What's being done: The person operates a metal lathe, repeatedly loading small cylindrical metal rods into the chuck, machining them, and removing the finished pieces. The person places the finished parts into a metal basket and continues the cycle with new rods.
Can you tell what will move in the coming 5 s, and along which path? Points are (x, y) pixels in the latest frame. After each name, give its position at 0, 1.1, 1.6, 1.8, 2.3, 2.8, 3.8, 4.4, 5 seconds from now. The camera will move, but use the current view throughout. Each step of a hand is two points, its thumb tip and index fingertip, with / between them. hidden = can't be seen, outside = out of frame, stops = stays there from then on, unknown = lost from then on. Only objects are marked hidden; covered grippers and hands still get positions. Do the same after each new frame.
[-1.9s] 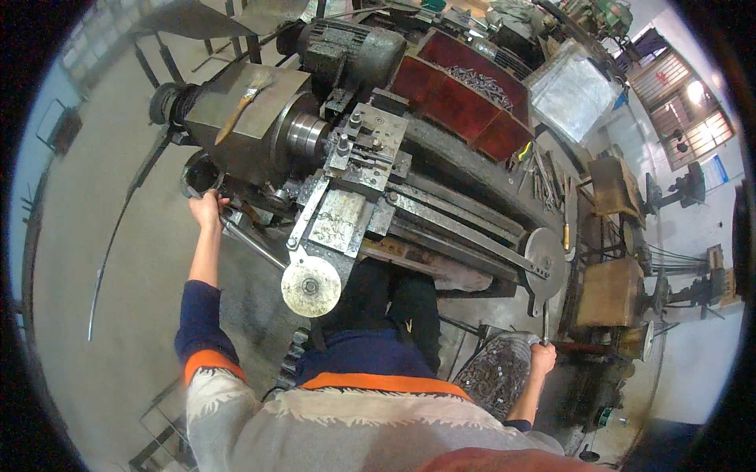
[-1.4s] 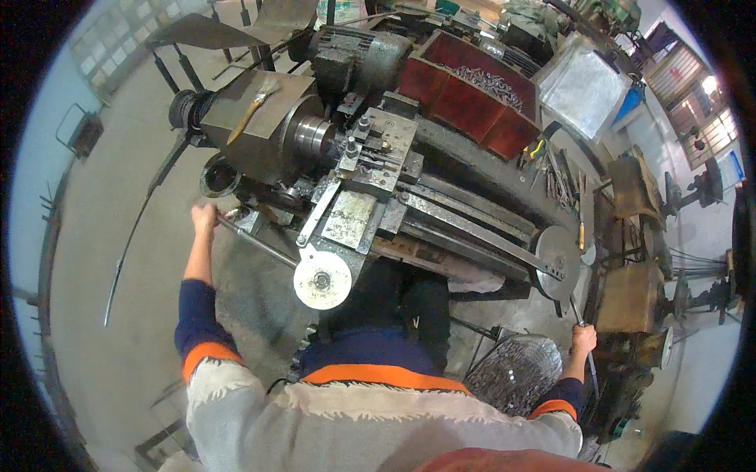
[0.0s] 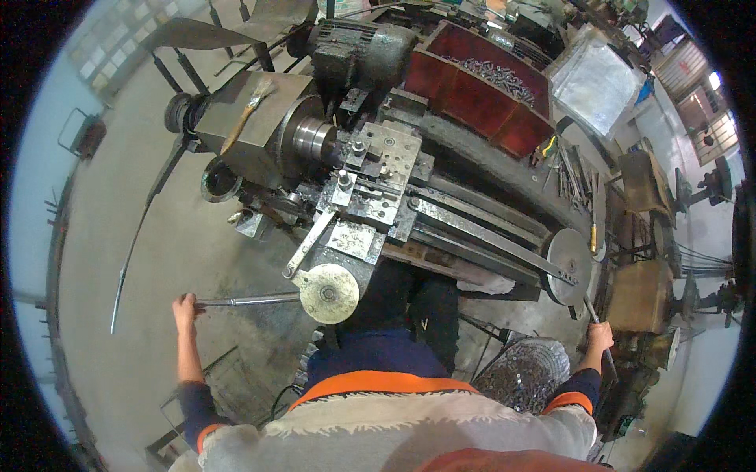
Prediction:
steel carriage lever with grey disc: (600, 332) (597, 347) (597, 347) (597, 347) (597, 347) (597, 347) (597, 347) (597, 347) (601, 323)
long steel chuck clamping lever: (138, 230) (138, 230) (166, 230) (169, 235) (152, 263) (152, 263) (132, 231) (133, 243) (133, 243)
lathe carriage with tool holders: (376, 177) (366, 193) (366, 193) (366, 193) (366, 193) (366, 193) (366, 193) (366, 193) (406, 178)
small cylindrical metal rod: hidden hidden hidden hidden (310, 159) (318, 160) (343, 151) hidden hidden
left hand: (192, 296)/(194, 298) (233, 222)/(228, 219) (169, 264)/(159, 270) (180, 272)/(169, 277) (297, 160)/(326, 175) (283, 191)/(291, 192) (128, 246)/(127, 245) (245, 229)/(241, 223) (208, 277)/(206, 272)
right hand: (596, 327)/(602, 328) (515, 184)/(508, 158) (337, 147)/(343, 139) (337, 149)/(343, 143) (327, 205)/(309, 179) (344, 181)/(329, 170) (346, 153)/(349, 145) (454, 167)/(448, 147) (595, 318)/(600, 314)

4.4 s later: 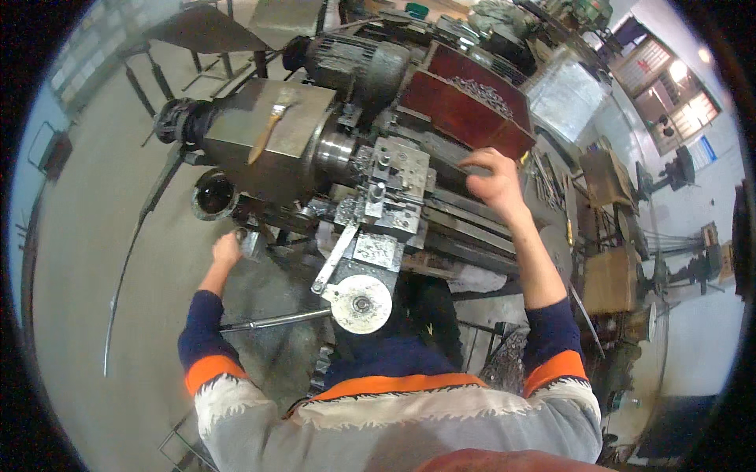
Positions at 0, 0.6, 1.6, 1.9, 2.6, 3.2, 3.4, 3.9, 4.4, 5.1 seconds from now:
chrome cross-slide lever with pale disc: (274, 321) (269, 321) (270, 310) (265, 311) (286, 265) (286, 264) (284, 265) (270, 257) stops
steel carriage lever with grey disc: (588, 319) (584, 309) (562, 330) (569, 325) (566, 328) (571, 326) (582, 314) stops
lathe carriage with tool holders: (395, 189) (393, 191) (395, 186) (391, 185) (396, 169) stops
left hand: (236, 246)/(231, 239) (204, 298)/(200, 293) (183, 282)/(180, 276) (179, 293)/(180, 292) (227, 208)/(221, 209) (221, 208)/(219, 210) (221, 210)/(219, 212) (208, 231)/(201, 230) (244, 242)/(237, 242) (123, 268)/(112, 267)
right hand: (470, 181)/(463, 163) (576, 306)/(581, 302) (556, 338)/(559, 339) (565, 330)/(569, 331) (563, 331)/(567, 335) (567, 326)/(573, 329) (576, 308)/(581, 309) (548, 321)/(563, 311) (554, 294)/(556, 285) (357, 171)/(358, 159)

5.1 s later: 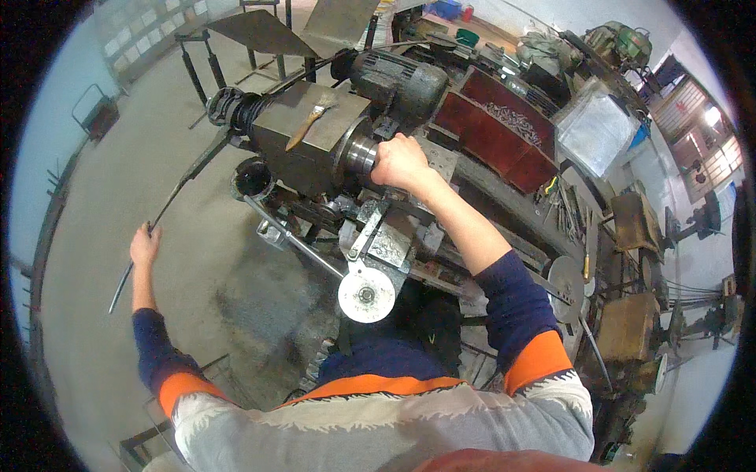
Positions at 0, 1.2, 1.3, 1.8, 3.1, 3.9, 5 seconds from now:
long steel chuck clamping lever: (165, 206) (203, 218) stops
small cylindrical metal rod: hidden hidden hidden hidden (525, 381) (515, 269) (399, 223)
left hand: (157, 225)/(146, 222) (448, 243)/(455, 233) (444, 242)/(451, 233) (361, 218)/(364, 215) (298, 209)/(293, 201) (435, 232)/(432, 229) (396, 221)/(400, 232)
right hand: (383, 174)/(386, 164) (461, 282)/(446, 250) (457, 280)/(445, 249) (511, 158)/(509, 133) (518, 391)/(521, 385) (500, 312)/(503, 276) (421, 255)/(407, 231)

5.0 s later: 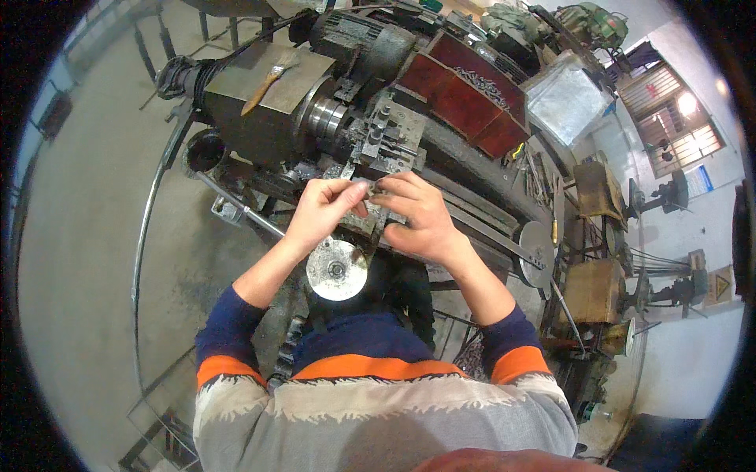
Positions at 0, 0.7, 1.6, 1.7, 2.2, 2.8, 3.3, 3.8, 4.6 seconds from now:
long steel chuck clamping lever: (145, 218) (145, 218) (147, 214) (148, 212) (128, 205) (121, 188) (128, 184) stops
small cylindrical metal rod: (371, 190) (363, 200) (346, 130) (345, 132) (346, 135) (361, 133) (375, 133) stops
left hand: (366, 188)/(370, 200) (365, 191)/(362, 207) (137, 265)/(128, 249) (136, 259)/(125, 243) (109, 253)/(107, 244) (105, 226)/(100, 230) (135, 193)/(139, 184) (151, 205)/(152, 197) (199, 227)/(200, 225)
right hand: (394, 225)/(379, 199) (392, 225)/(371, 209) (364, 144)/(355, 135) (365, 145)/(354, 135) (364, 145)/(353, 137) (359, 161)/(351, 137) (268, 358)/(238, 373) (268, 365)/(239, 379) (481, 302)/(455, 289)

